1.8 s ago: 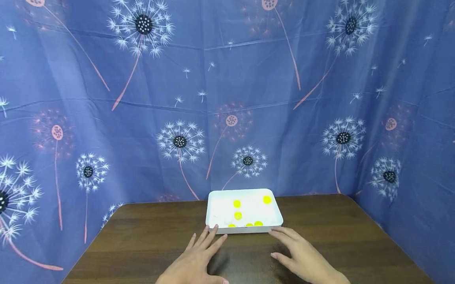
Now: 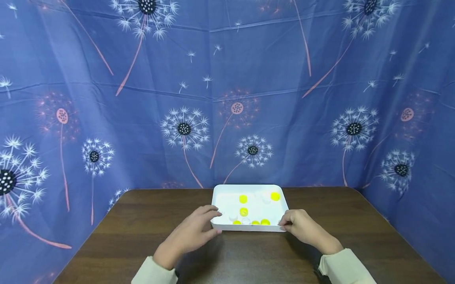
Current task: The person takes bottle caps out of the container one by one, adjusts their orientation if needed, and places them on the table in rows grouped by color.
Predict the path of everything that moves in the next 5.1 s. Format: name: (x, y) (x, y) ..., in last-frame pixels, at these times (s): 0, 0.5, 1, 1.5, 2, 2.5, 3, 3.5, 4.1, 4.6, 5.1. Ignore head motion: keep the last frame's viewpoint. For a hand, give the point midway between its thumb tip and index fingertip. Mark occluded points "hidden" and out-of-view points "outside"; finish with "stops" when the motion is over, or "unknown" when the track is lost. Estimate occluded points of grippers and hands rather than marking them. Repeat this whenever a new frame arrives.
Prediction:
white bottle cap: (220, 212) (220, 212) (223, 215) (226, 217) (218, 206) (215, 240) (212, 245) stops
left hand: (226, 226) (228, 201) (226, 211) (226, 217) (223, 210) (221, 246) (217, 250) (217, 250) (219, 250) (223, 244) (238, 212)

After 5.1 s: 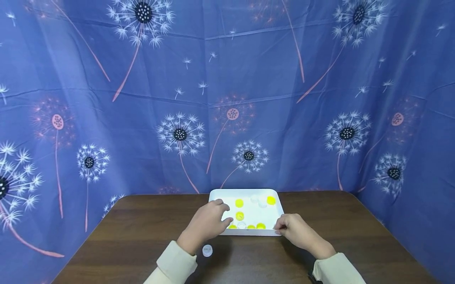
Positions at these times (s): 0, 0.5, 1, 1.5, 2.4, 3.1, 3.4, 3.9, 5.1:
white bottle cap: hidden hidden hidden (233, 221) (232, 223) (234, 222) (232, 216) (228, 218) (227, 251)
left hand: (233, 217) (240, 215) (238, 219) (235, 223) (235, 224) (236, 224) (234, 219) (234, 221) (231, 259)

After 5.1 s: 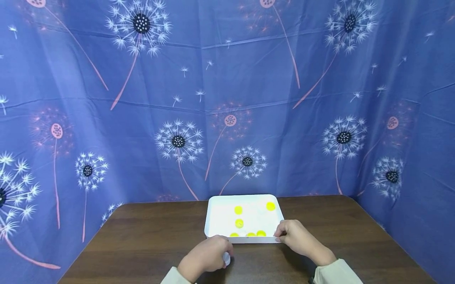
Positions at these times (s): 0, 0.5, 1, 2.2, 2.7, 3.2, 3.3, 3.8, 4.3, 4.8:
left hand: (231, 266) (229, 265) (230, 264) (235, 244) (242, 216) (245, 226) (246, 228) (249, 231) (248, 233) (244, 234)

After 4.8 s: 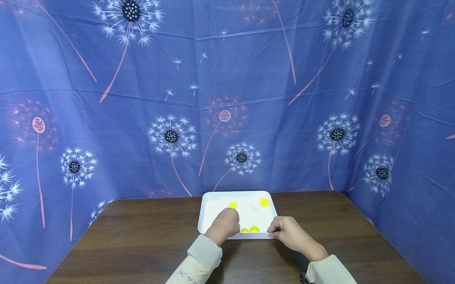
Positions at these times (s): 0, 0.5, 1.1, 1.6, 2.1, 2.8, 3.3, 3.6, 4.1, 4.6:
white bottle cap with printed top: (239, 225) (237, 223) (234, 220) (234, 232) (236, 248) (234, 255) (236, 258) (235, 257) stops
left hand: (239, 232) (237, 231) (238, 223) (241, 236) (243, 255) (239, 259) (237, 262) (240, 263) (238, 261) (238, 259)

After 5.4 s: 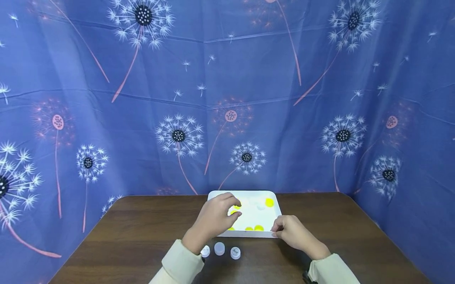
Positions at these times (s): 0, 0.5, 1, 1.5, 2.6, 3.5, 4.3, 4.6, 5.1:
yellow bottle cap: (231, 229) (231, 229) hidden hidden hidden (225, 219) (203, 247) (205, 259) (204, 267)
left hand: (245, 212) (242, 216) (241, 230) (240, 233) (234, 228) (231, 226) (211, 255) (213, 272) (211, 277)

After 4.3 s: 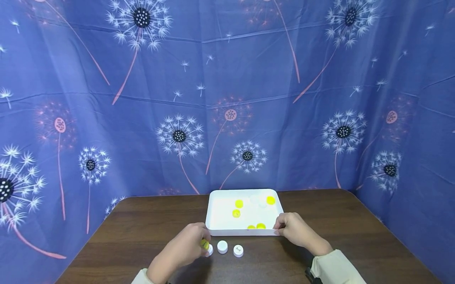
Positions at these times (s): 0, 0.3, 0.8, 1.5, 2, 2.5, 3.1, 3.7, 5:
yellow bottle cap: (205, 245) (207, 258) (207, 265) (207, 264) (207, 264) (207, 264) (206, 262) (205, 265) hidden
left hand: (214, 253) (216, 270) (213, 275) (214, 272) (214, 272) (214, 272) (214, 268) (231, 223) (244, 218)

